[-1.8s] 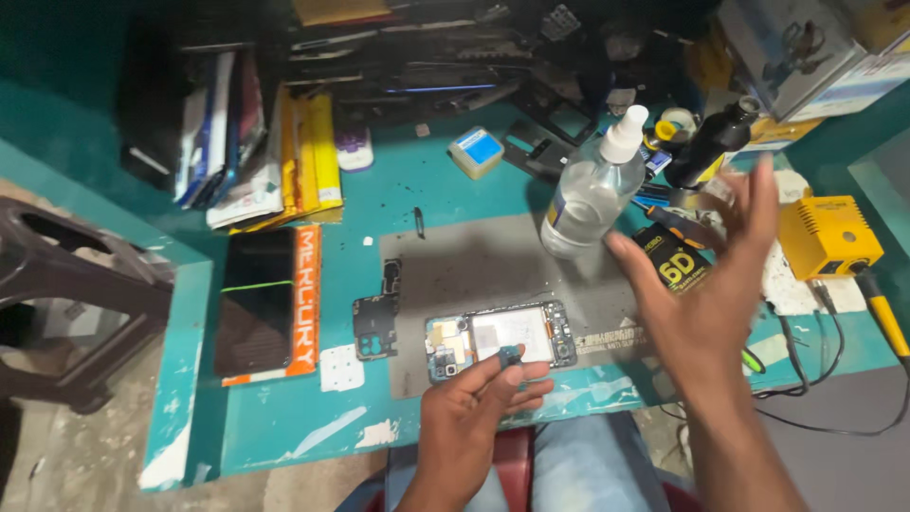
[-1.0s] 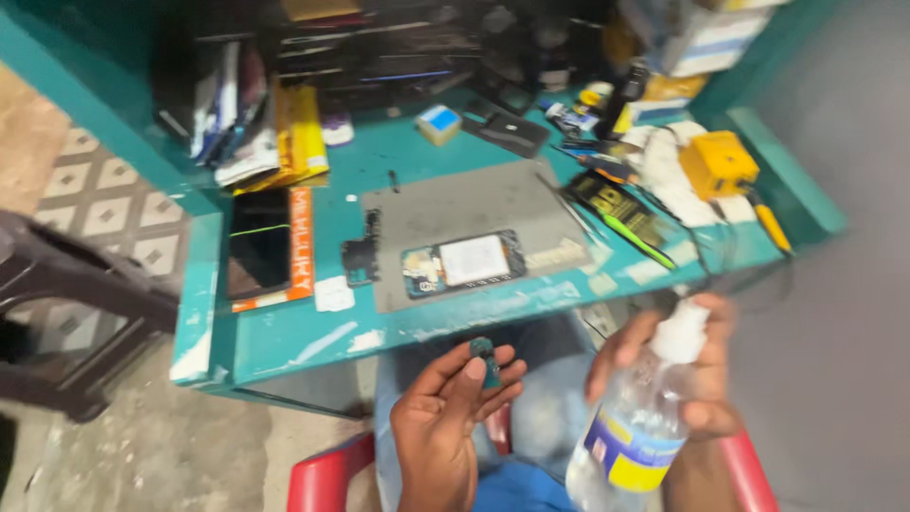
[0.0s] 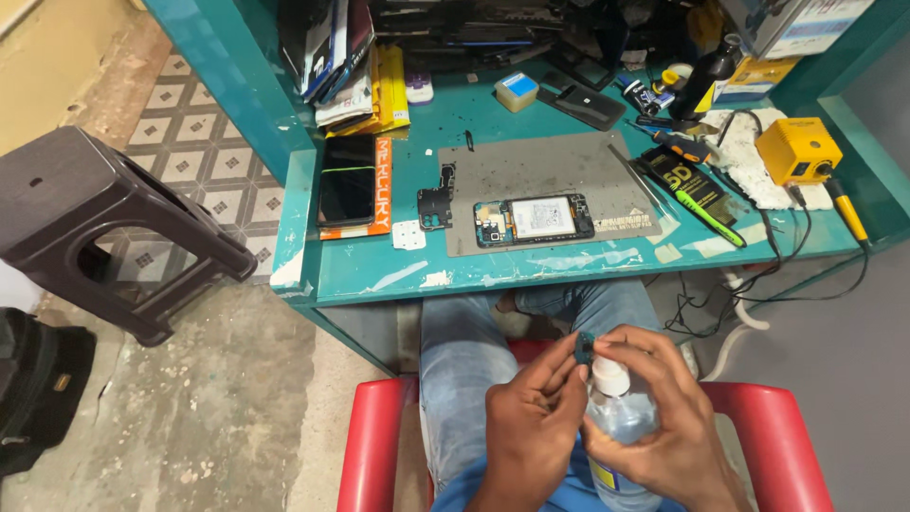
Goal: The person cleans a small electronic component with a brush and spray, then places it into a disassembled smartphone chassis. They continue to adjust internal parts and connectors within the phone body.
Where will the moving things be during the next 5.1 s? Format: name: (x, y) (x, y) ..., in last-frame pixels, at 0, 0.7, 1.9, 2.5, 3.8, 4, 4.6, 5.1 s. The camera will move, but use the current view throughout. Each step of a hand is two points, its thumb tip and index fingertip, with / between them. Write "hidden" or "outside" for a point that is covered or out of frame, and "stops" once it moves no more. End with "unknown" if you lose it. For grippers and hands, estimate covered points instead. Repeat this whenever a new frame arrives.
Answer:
clear spray bottle: (620, 427) (613, 421) (655, 150) (561, 106) stops
small teal circuit board: (584, 350) (578, 346) (499, 318) (466, 306) (526, 326) (526, 335) (516, 337) (508, 321)
green and black toothbrush: (694, 208) (694, 208) hidden hidden (582, 239) (582, 238) (563, 241) (564, 251)
left hand: (584, 375)/(578, 335) (577, 369)/(574, 332) (498, 338)/(490, 306) (464, 325)/(457, 300) (525, 347)/(526, 308) (528, 349)/(524, 313) (512, 357)/(521, 318) (506, 346)/(504, 309)
right hand: (589, 418)/(606, 344) (580, 416)/(604, 341) (635, 114)/(725, 50) (664, 131)/(670, 127) (533, 321)/(533, 307) (527, 318)/(525, 312) (519, 332)/(520, 324) (522, 334)/(527, 328)

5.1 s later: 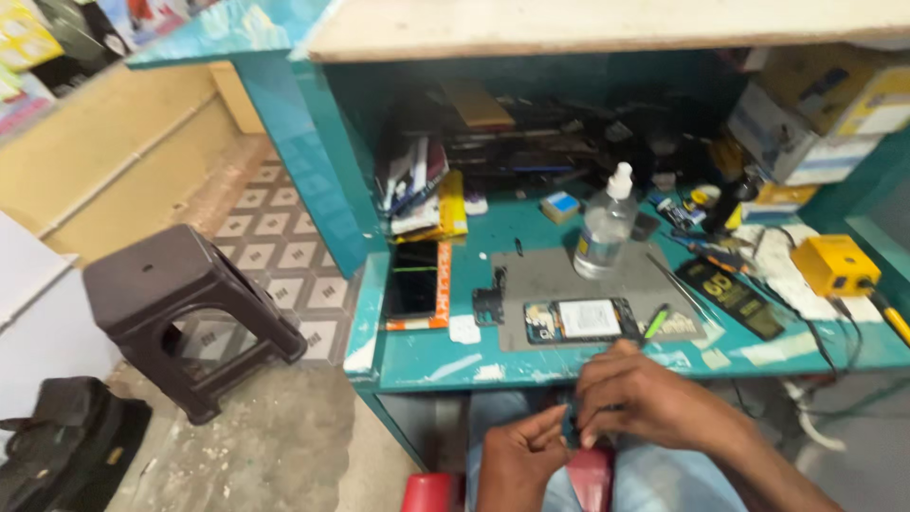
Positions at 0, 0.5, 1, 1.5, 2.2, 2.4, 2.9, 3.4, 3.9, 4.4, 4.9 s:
small teal circuit board: (570, 425) (582, 434) (583, 425) (585, 436) (580, 435) (576, 427) (578, 424) (603, 430) (596, 416) (589, 426) (609, 438)
green and black toothbrush: (626, 358) (644, 358) (654, 361) (658, 365) (660, 374) (656, 371) (671, 375) (673, 408) (665, 395) (657, 403) (681, 425)
left hand: (569, 451)/(565, 413) (585, 447)/(584, 414) (570, 430)/(577, 416) (574, 440)/(582, 427) (566, 439)/(577, 430) (563, 430)/(575, 424) (571, 434)/(577, 422) (595, 449)/(594, 429) (598, 430)/(597, 411) (590, 442)/(589, 422) (607, 454)/(605, 434)
right hand: (591, 436)/(595, 430) (600, 432)/(599, 422) (606, 445)/(604, 434) (605, 442)/(600, 430) (606, 444)/(614, 438) (600, 440)/(612, 440) (624, 436)/(617, 398) (658, 395)/(661, 352) (590, 316)/(591, 281) (647, 372)/(647, 326) (649, 467)/(642, 424)

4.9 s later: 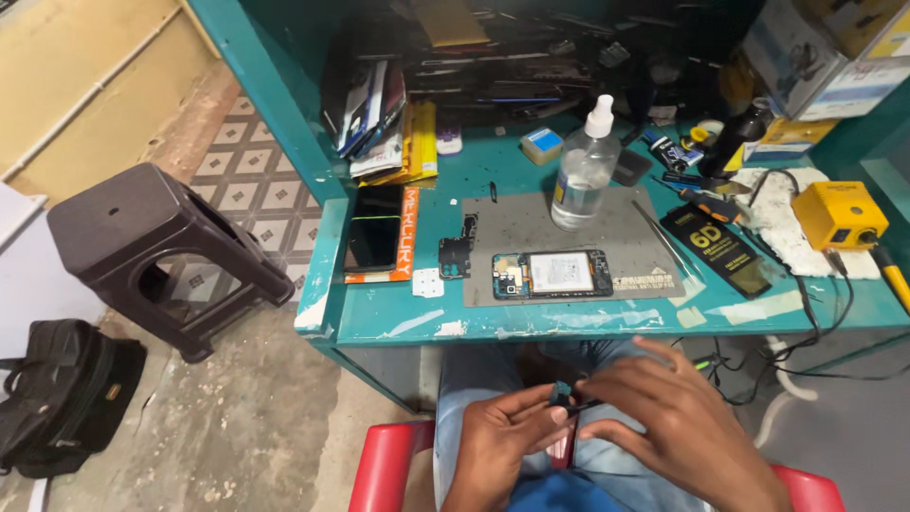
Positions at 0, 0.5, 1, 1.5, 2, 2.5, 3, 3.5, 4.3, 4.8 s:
small teal circuit board: (562, 395) (563, 409) (558, 406) (554, 401) (544, 388) (550, 384) (545, 386) (540, 387) (553, 390) (554, 383)
green and black toothbrush: (634, 387) (632, 359) (619, 332) (620, 320) (640, 328) (624, 360) (615, 367) (611, 375) (636, 404) (625, 409)
left hand: (556, 413)/(559, 389) (563, 434)/(564, 395) (562, 426)/(553, 390) (561, 422)/(560, 388) (546, 406)/(546, 375) (535, 393)/(547, 382) (530, 390)/(541, 379) (526, 390)/(538, 381) (536, 394)/(547, 380) (550, 404)/(539, 365)
right hand: (591, 433)/(589, 388) (577, 407)/(582, 395) (563, 397)/(569, 381) (572, 394)/(576, 387) (576, 357)/(587, 348) (560, 395)/(565, 393) (562, 406)/(571, 398) (556, 410)/(559, 403) (613, 403)/(610, 387) (598, 417)/(591, 392)

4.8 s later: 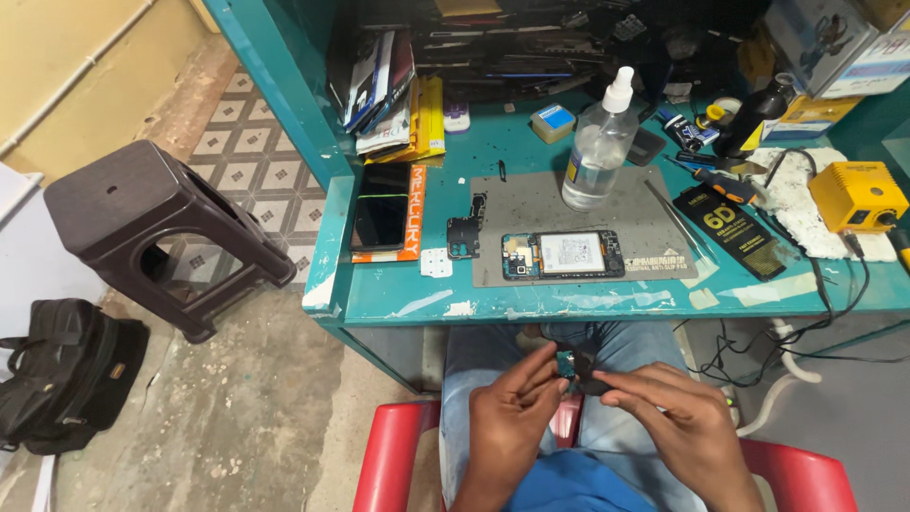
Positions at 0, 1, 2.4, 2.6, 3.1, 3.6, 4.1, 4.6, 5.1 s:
green and black toothbrush: (640, 393) (673, 318) (646, 367) (645, 378) (647, 376) (650, 377) (659, 379) (656, 386) (655, 411)
left hand: (561, 387)/(550, 348) (557, 400)/(553, 366) (559, 395)/(559, 363) (558, 391)/(559, 360) (556, 383)/(549, 354) (556, 385)/(551, 358) (556, 382)/(550, 359) (554, 380)/(547, 358) (554, 388)/(543, 356)
right hand: (612, 400)/(605, 375) (631, 364)/(613, 362) (611, 384)/(593, 380) (611, 392)/(597, 388) (614, 392)/(600, 387) (612, 394)/(597, 389) (611, 401)/(603, 386) (614, 407)/(600, 391) (621, 408)/(625, 382)

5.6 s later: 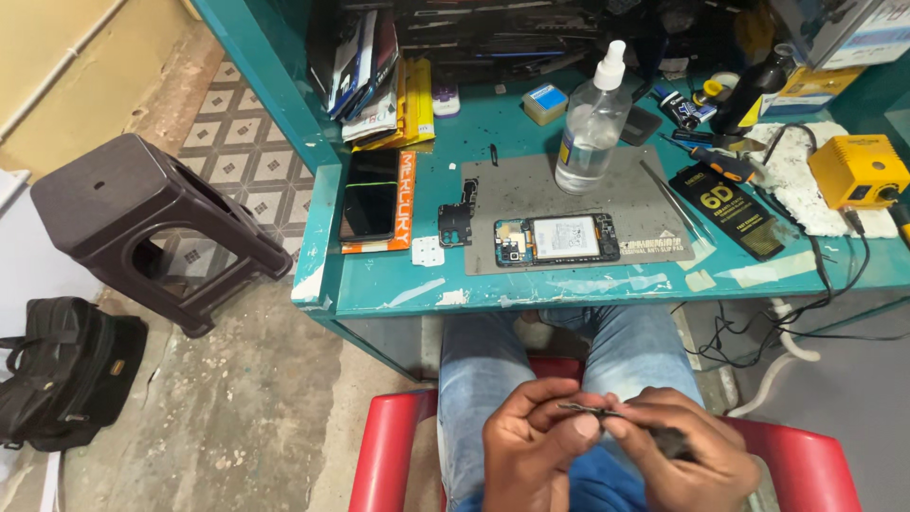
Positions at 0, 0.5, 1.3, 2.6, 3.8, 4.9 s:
small teal circuit board: (586, 410) (618, 464) (597, 461) (594, 453) (580, 437) (556, 416)
green and black toothbrush: (674, 448) (711, 462) (668, 469) (659, 455) (648, 444) (628, 456)
left hand: (583, 423)/(572, 388) (597, 498)/(616, 442) (590, 509)/(603, 425) (588, 493)/(596, 416) (572, 461)/(580, 409) (555, 442)/(554, 379)
right hand: (608, 420)/(626, 404) (656, 457)/(653, 454) (650, 443)/(620, 429) (647, 440)/(614, 401) (606, 439)/(611, 423) (590, 446)/(596, 422)

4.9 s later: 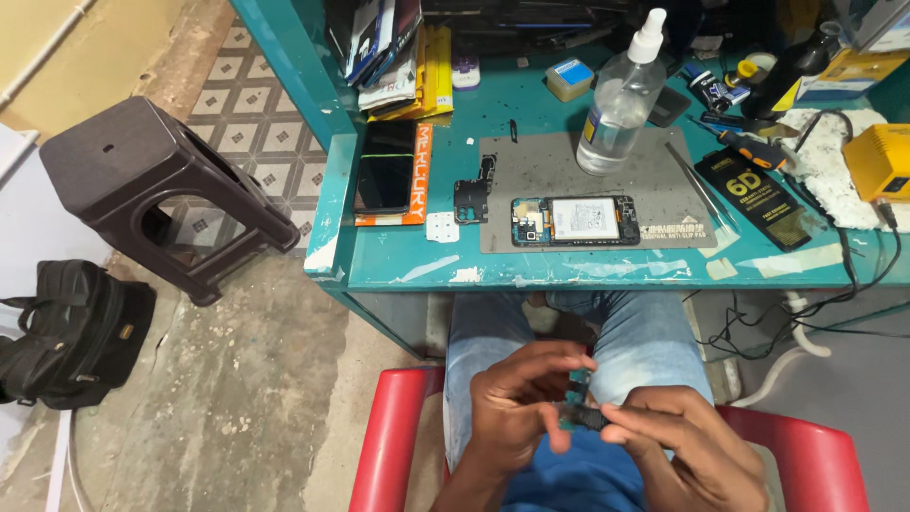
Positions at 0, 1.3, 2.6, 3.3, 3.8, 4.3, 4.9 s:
small teal circuit board: (574, 398) (577, 416) (596, 407) (599, 406) stops
green and black toothbrush: (647, 441) (663, 439) (670, 435) (664, 421) stops
left hand: (573, 424)/(573, 361) (568, 406)/(548, 386) (586, 407)/(584, 374) (581, 400)/(583, 369) stops
right hand: (606, 430)/(616, 406) (631, 421)/(632, 406) (625, 415)/(635, 397) (650, 402)/(649, 391) (649, 405)/(649, 392) (639, 411)/(635, 395) (629, 406)/(632, 398)

